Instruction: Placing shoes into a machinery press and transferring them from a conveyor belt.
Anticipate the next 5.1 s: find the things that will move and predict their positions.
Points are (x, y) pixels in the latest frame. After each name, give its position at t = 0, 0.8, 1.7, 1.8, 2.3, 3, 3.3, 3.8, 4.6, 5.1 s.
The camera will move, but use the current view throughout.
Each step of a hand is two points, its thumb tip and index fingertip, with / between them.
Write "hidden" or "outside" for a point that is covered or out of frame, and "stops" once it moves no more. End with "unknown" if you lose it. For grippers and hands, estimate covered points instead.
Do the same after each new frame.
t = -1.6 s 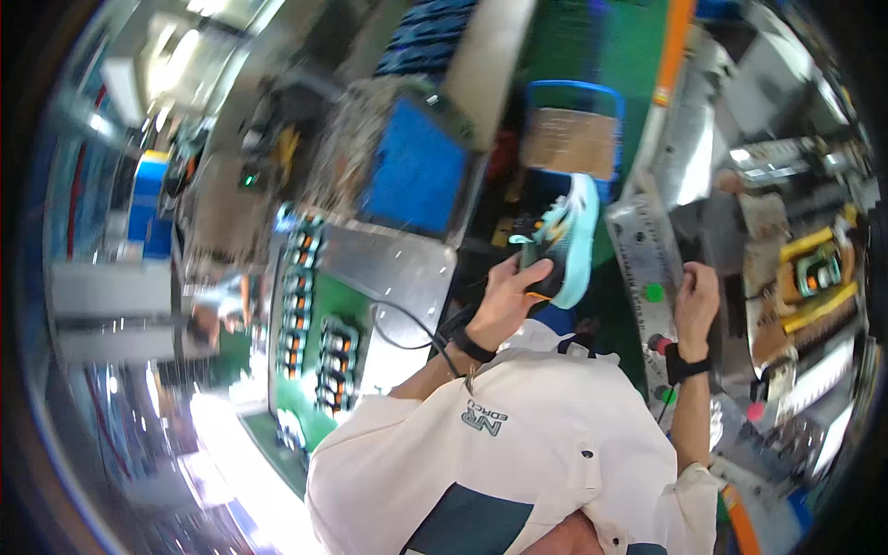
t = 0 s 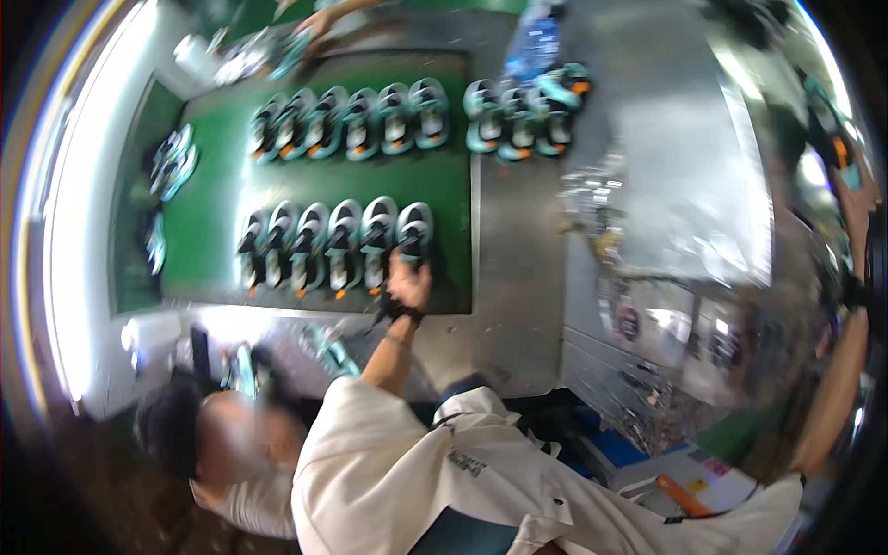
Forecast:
black and turquoise sneaker: (832, 136) outside outside outside outside outside outside hidden hidden hidden
black and turquoise sneaker: hidden hidden outside outside outside (624, 545) (575, 506) (449, 274) (438, 225) (519, 312)
left hand: (425, 267)/(398, 247) (698, 548)/(700, 548) outside outside outside (599, 515)/(599, 509) (549, 470)/(545, 464) (444, 272)/(427, 259) (445, 258)/(422, 235) (614, 394)/(621, 377)

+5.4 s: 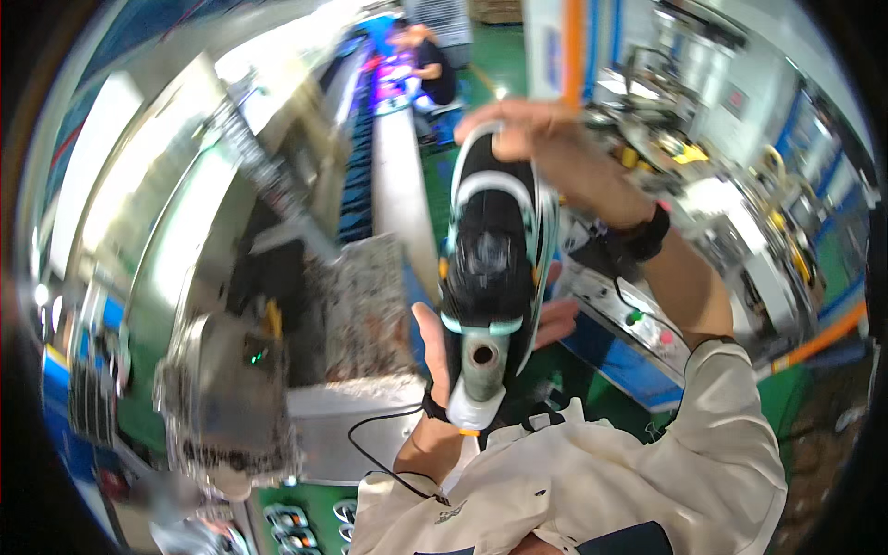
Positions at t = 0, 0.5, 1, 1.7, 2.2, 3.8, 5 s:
black and turquoise sneaker: (494, 271) (745, 281) (785, 325) (722, 225) (722, 212) hidden hidden
black and turquoise sneaker: hidden (786, 254) (731, 226) (699, 193) (609, 235) (559, 328) (285, 502)
left hand: (444, 306)/(520, 269) (728, 294)/(711, 261) (733, 247)/(717, 229) (671, 227)/(661, 226) (566, 273)/(566, 274) (551, 359)/(535, 352) (295, 495)/(296, 503)
right hand: (500, 140)/(473, 133) (730, 301)/(734, 286) (787, 343)/(793, 344) (726, 215)/(734, 221) (691, 256)/(694, 247) (700, 148)/(703, 146) unknown

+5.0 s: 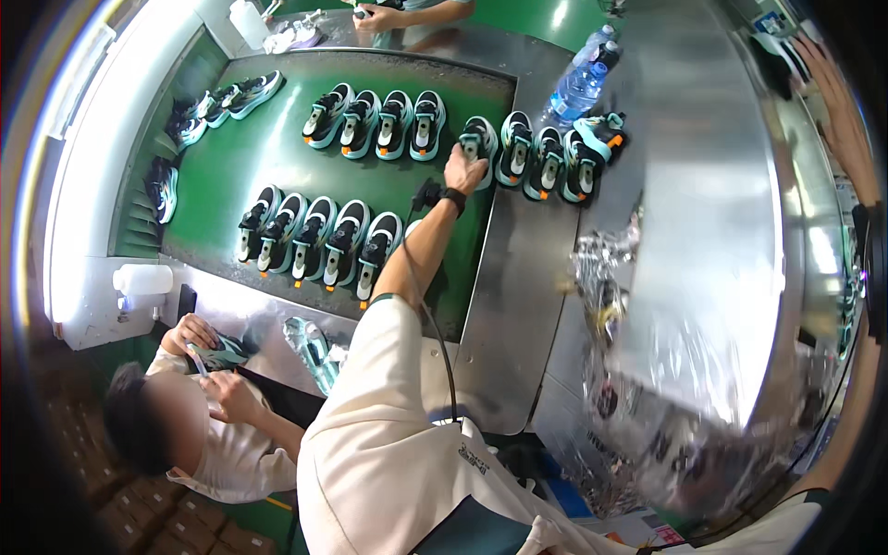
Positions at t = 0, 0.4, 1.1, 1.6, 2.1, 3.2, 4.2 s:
black and turquoise sneaker: (780, 62) (798, 87) outside outside outside outside hidden
black and turquoise sneaker: hidden hidden hidden outside outside outside (447, 331)
left hand: (481, 167)/(466, 155) (491, 216)/(473, 192) outside/(721, 541) outside outside outside (444, 318)/(430, 304)

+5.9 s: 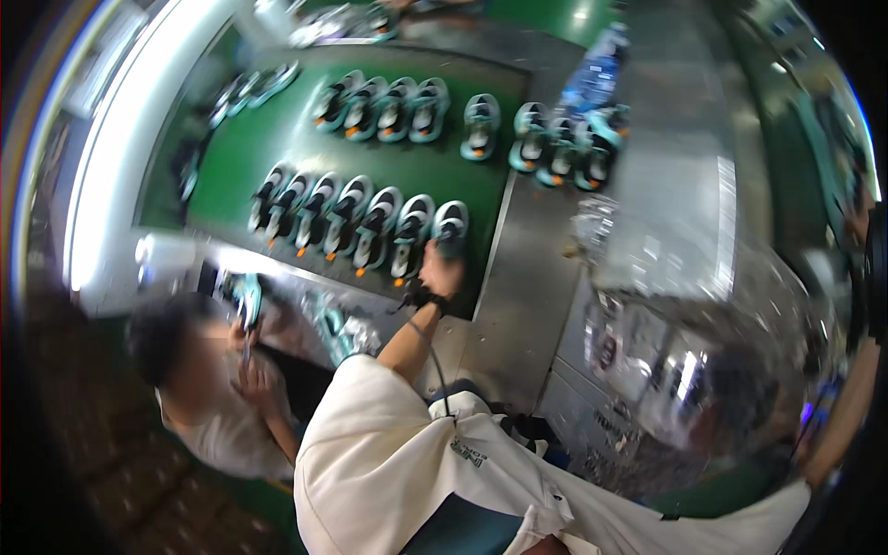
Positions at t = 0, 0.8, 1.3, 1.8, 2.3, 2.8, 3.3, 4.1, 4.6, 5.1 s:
black and turquoise sneaker: (448, 233) hidden hidden hidden hidden hidden (433, 222) stops
black and turquoise sneaker: hidden hidden outside outside outside outside outside (478, 248) (500, 119) (514, 126)
left hand: (456, 262)/(434, 239) outside outside outside outside outside/(565, 554) (512, 522)/(512, 512) (479, 234)/(472, 231) (505, 150)/(489, 127) (525, 357)/(534, 342)

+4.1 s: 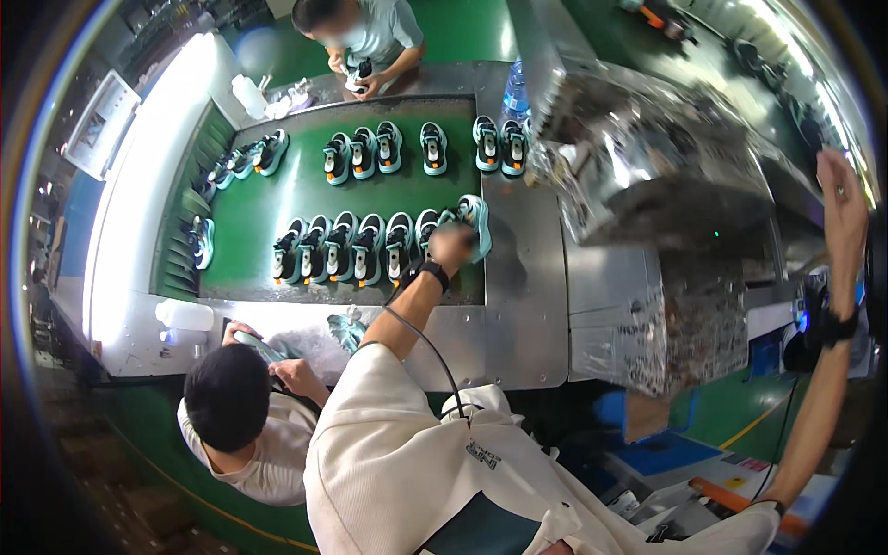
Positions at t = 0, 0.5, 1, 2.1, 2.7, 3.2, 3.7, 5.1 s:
black and turquoise sneaker: (469, 229) (461, 145) (450, 151) stops
black and turquoise sneaker: hidden hidden (719, 46) outside outside outside outside hidden
black and turquoise sneaker: hidden hidden hidden hidden outside outside (647, 509) (444, 248)
left hand: (468, 229)/(462, 231) (469, 167)/(452, 152) (535, 301)/(540, 293) outside outside outside (632, 518)/(636, 508) (456, 267)/(431, 255)
right hand: (826, 161)/(827, 147) outside unknown

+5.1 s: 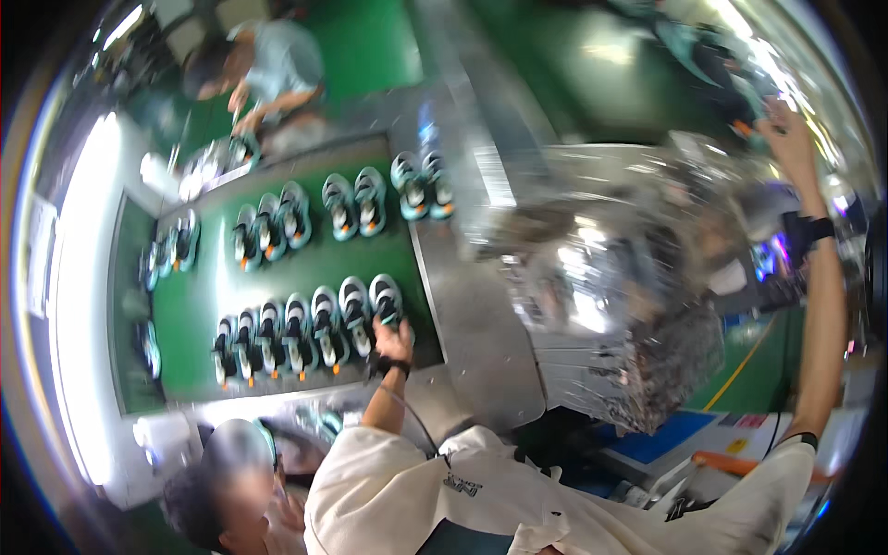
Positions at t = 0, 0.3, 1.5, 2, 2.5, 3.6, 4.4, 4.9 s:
black and turquoise sneaker: (387, 305) (392, 309) hidden hidden hidden hidden (364, 297) (364, 297)
black and turquoise sneaker: hidden hidden outside outside outside (652, 528) (427, 316) (378, 186)
left hand: (404, 323)/(376, 315) (405, 325)/(379, 318) outside outside outside (610, 503)/(607, 495) (422, 306)/(415, 299) (395, 204)/(377, 198)

